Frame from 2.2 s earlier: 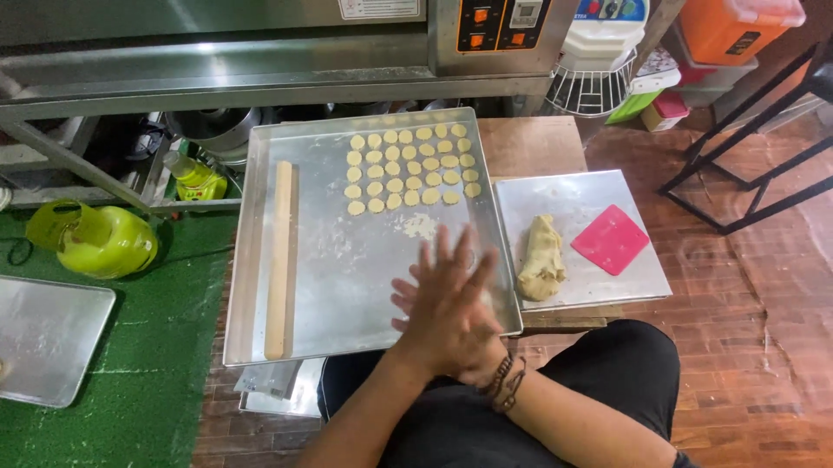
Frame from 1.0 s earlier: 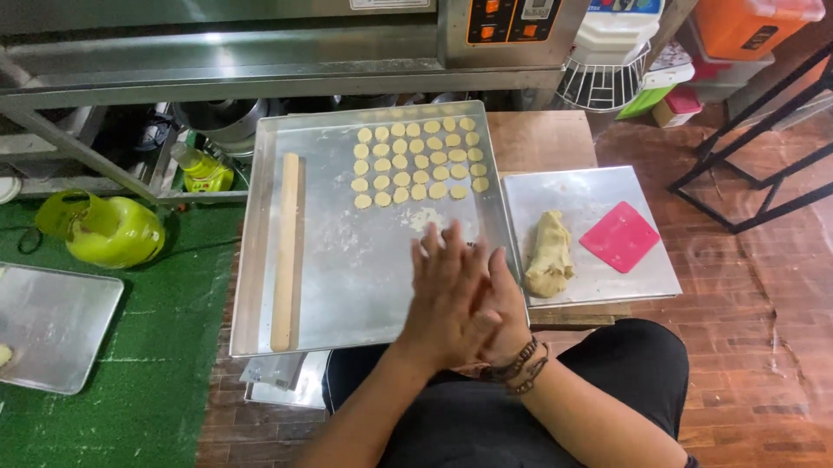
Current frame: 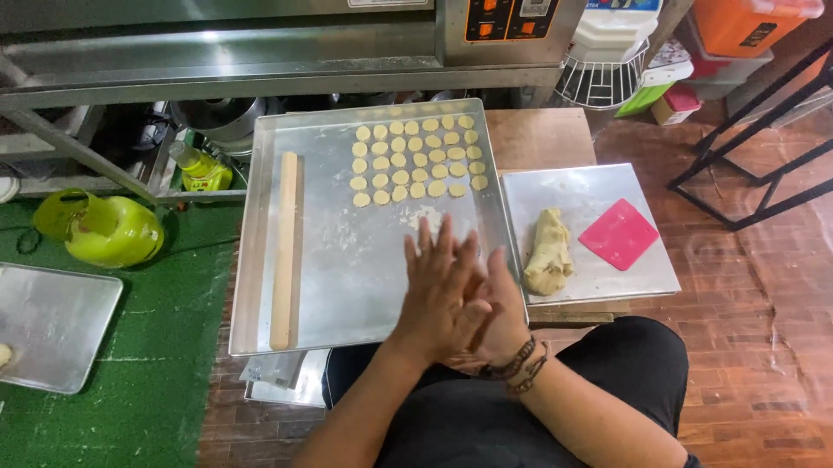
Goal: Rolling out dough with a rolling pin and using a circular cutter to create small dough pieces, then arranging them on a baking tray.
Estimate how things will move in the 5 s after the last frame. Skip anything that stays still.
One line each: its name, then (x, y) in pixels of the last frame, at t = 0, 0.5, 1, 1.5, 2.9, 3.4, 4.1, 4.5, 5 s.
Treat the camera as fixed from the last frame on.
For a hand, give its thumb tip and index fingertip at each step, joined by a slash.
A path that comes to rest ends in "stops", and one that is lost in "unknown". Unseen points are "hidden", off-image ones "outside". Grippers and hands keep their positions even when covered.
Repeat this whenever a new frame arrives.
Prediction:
left hand: (491, 306)/(475, 233) (513, 337)/(506, 249) (496, 307)/(478, 230) (522, 340)/(514, 252) (501, 321)/(490, 242) (495, 314)/(478, 242) (495, 317)/(477, 246) (513, 340)/(510, 261) (481, 304)/(469, 228)
right hand: (489, 238)/(429, 231) (492, 243)/(433, 225) (500, 234)/(436, 231) (496, 232)/(435, 220) (492, 245)/(445, 234) (485, 253)/(449, 237) (499, 246)/(438, 239) (478, 262)/(432, 246) (491, 250)/(419, 268)

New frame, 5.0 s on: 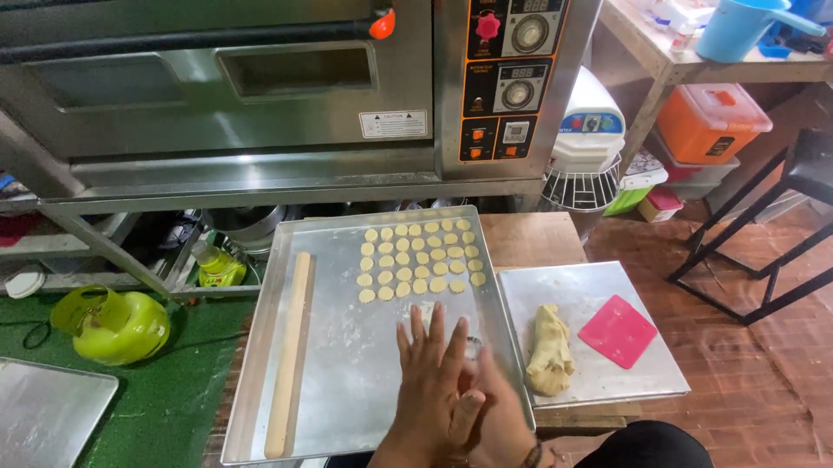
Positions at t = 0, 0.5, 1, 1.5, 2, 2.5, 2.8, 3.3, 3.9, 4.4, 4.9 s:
wooden rolling pin: (289, 352) (289, 352) (289, 352) (289, 352) (289, 352) (289, 352) (289, 352) (289, 352) (289, 352) (296, 338) (344, 326)
left hand: (475, 396)/(462, 320) (489, 432)/(490, 348) (468, 392)/(452, 324) (483, 407)/(475, 338) (463, 387)/(444, 329) (474, 406)/(464, 335) (489, 410)/(476, 342) (396, 349)/(398, 334) (400, 386)/(405, 373) (305, 362)/(276, 335) (309, 366)/(318, 332)
right hand: (485, 342)/(418, 361) (481, 339)/(421, 343) (490, 338)/(421, 333) (475, 341)/(422, 346) (480, 332)/(432, 333) (455, 347)/(419, 347) (447, 346)/(409, 352) (458, 348)/(437, 346) (460, 402)/(455, 395) (457, 399)/(449, 386) (467, 374)/(464, 363)

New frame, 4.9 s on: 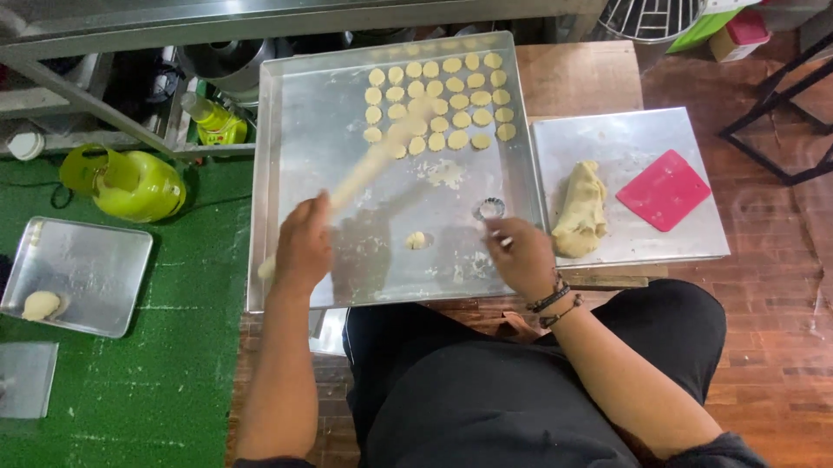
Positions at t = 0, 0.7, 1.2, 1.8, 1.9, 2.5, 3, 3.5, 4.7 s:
wooden rolling pin: (349, 190) (398, 229) (400, 231) (396, 252) (397, 257) (400, 257) (395, 250) (398, 238) (400, 219)
left hand: (320, 230)/(324, 195) (364, 249)/(383, 229) (369, 248)/(386, 234) (377, 277)/(390, 271) (378, 283)/(391, 278) (408, 276)/(395, 245) (404, 246)/(396, 221) (401, 223)/(395, 198) (409, 200)/(400, 173)
right hand: (488, 239)/(485, 228) (455, 249)/(444, 226) (458, 256)/(448, 241) (460, 261)/(457, 265) (459, 266)/(457, 272) (459, 260)/(457, 265) (460, 252)/(455, 248) (461, 232)/(453, 230) (448, 211)/(444, 182)

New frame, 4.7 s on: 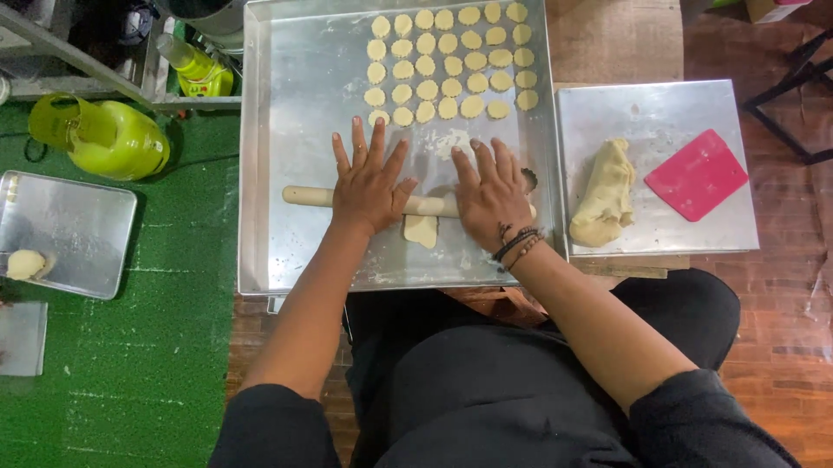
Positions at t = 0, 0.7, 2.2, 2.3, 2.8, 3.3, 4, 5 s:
wooden rolling pin: (410, 204) (405, 224) (400, 236) (399, 233) (400, 220) (400, 209) (395, 186) (394, 183)
left hand: (417, 174)/(407, 141) (416, 232)/(408, 183) (412, 236)/(391, 199) (409, 231)/(391, 196) (401, 201)/(390, 170) (398, 177)/(385, 147) (387, 136)/(372, 117) (397, 189)/(397, 176)
right hand: (459, 187)/(456, 153) (423, 267)/(438, 203) (444, 255)/(456, 197) (443, 249)/(456, 194) (444, 215)/(452, 170) (438, 191)/(447, 147) (503, 183)/(507, 135) (503, 215)/(498, 204)

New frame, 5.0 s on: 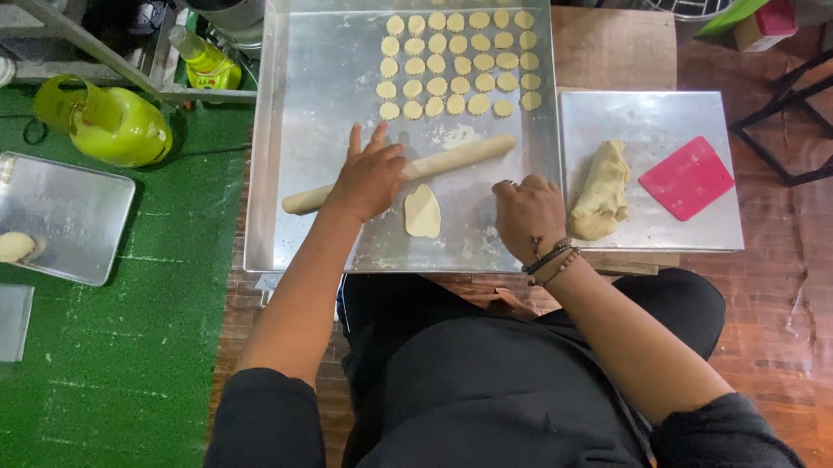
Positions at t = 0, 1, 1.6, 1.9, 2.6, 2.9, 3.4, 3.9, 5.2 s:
wooden rolling pin: (401, 173) (308, 150) stops
round fluted metal cutter: hidden (431, 215) (420, 214) (421, 214) (420, 211) (420, 212) (421, 215) (420, 216) (479, 185)
left hand: (405, 176)/(405, 165) (315, 156)/(300, 159) (399, 219)/(401, 201) (409, 228)/(410, 207) (413, 223)/(410, 213) (413, 223)/(409, 215) (415, 225)/(409, 216) (396, 218)/(398, 193) (402, 209)/(406, 197)
right hand: (505, 207)/(501, 196) (437, 226)/(432, 230) (440, 222)/(437, 205) (431, 228)/(428, 203) (429, 223)/(428, 212) (429, 224)/(431, 215) (430, 227)/(436, 219) (426, 227)/(429, 206) (421, 197)/(426, 195)

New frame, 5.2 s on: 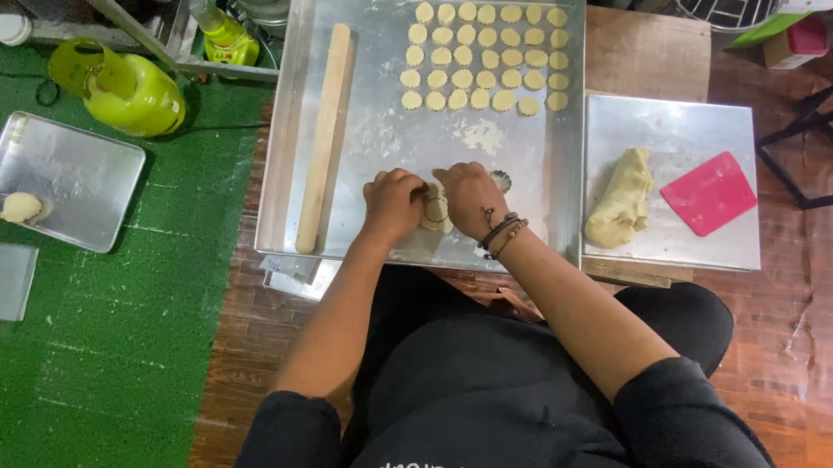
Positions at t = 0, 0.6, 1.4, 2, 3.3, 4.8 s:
pink plastic dough scraper: (708, 194) (708, 194) (708, 194) (708, 194) (733, 185) (478, 214)
thin dough scrap: hidden hidden (472, 218) (580, 175) hidden hidden
left hand: (418, 201)/(423, 189) (414, 205)/(424, 182) (421, 196)/(428, 191) (424, 196)/(431, 193) (414, 200)/(439, 196) (421, 204)/(437, 200)
right hand: (438, 190)/(443, 189) (439, 191)/(448, 198) (486, 218)/(479, 210) (599, 188)/(588, 177) (720, 206)/(754, 207) (475, 211)/(493, 197)

